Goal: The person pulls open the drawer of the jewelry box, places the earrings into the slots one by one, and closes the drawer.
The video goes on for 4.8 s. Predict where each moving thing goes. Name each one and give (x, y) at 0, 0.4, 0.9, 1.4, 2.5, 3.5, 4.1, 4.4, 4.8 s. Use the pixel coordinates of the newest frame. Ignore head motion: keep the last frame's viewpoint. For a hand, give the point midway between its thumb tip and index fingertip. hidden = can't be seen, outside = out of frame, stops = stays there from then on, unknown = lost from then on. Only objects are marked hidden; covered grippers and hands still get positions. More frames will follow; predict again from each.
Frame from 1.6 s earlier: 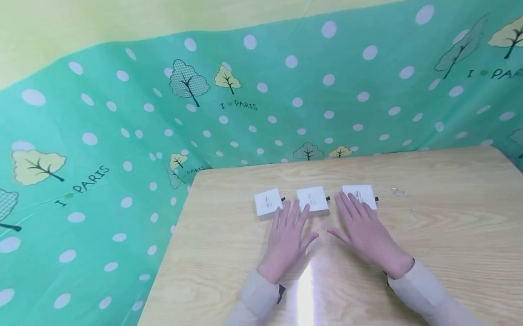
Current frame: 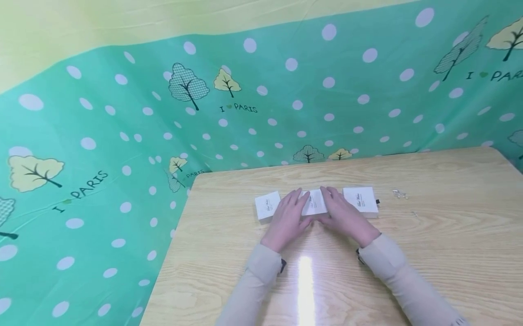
white jewelry box with sliding drawer: (315, 203) (314, 203) (314, 203) (314, 203) (314, 211) (318, 227) (320, 232) stops
right hand: (318, 203) (316, 203) (316, 206) (316, 206) (318, 214) (323, 232) (326, 237) (326, 238) (323, 232)

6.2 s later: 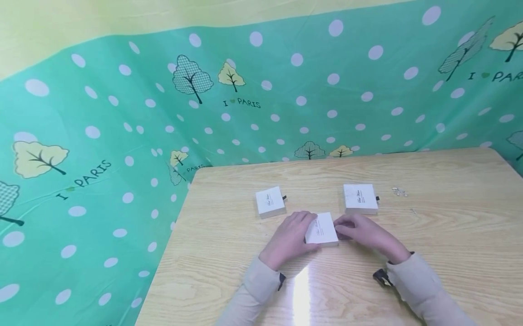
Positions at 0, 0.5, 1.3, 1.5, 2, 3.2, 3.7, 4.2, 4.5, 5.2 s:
white jewelry box with sliding drawer: (321, 229) (320, 231) (321, 231) (322, 231) (325, 232) (330, 231) stops
right hand: (332, 230) (333, 233) (334, 235) (336, 234) (343, 235) (355, 233) (359, 231) (363, 232) (363, 232) (365, 224)

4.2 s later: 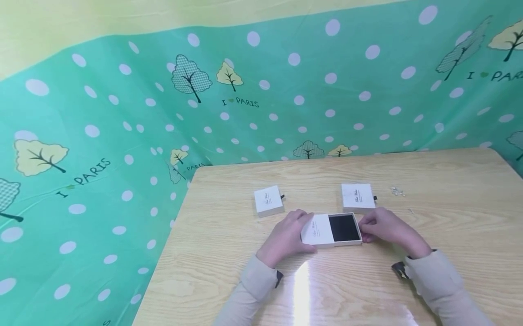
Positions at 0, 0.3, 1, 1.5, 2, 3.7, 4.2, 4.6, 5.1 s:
left hand: (313, 233) (312, 233) (316, 234) (324, 232) stops
right hand: (359, 232) (359, 232) (362, 223) (376, 209) (390, 197) (403, 193) unknown

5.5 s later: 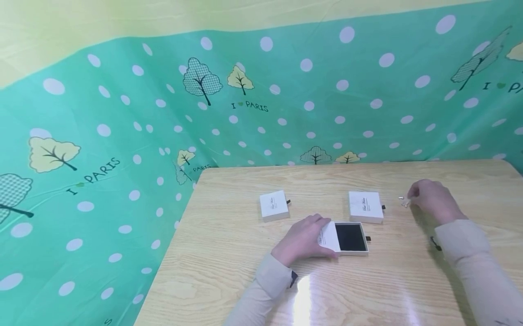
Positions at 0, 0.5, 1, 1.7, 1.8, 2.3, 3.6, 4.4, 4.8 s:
small pearl earring: (409, 198) (409, 196) (402, 195) (387, 203) (385, 205) (368, 214) (349, 232) (352, 232) hidden
right hand: (413, 201) (413, 197) (404, 197) (388, 206) (385, 209) (369, 218) (348, 237) stops

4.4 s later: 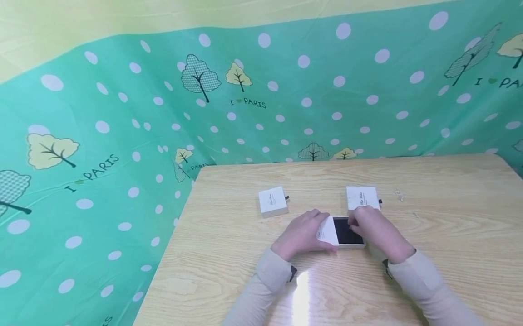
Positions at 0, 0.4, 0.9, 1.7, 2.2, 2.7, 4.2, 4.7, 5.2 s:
right hand: (349, 231) (350, 230) (349, 230) (349, 230) (351, 221) (358, 210) (391, 194) (397, 196) (401, 197)

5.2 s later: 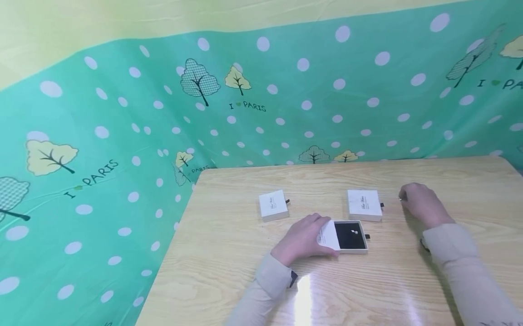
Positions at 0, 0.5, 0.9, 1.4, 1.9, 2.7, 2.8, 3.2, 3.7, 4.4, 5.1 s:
small pearl earring: (401, 199) (400, 199) (400, 199) (401, 196) (400, 192) (387, 198) (384, 199) (377, 203) (368, 208) (350, 220) (342, 227)
right hand: (403, 200) (404, 201) (405, 199) (405, 195) (402, 194) (388, 201) (386, 203) (379, 207) (369, 211) (351, 223) (341, 230)

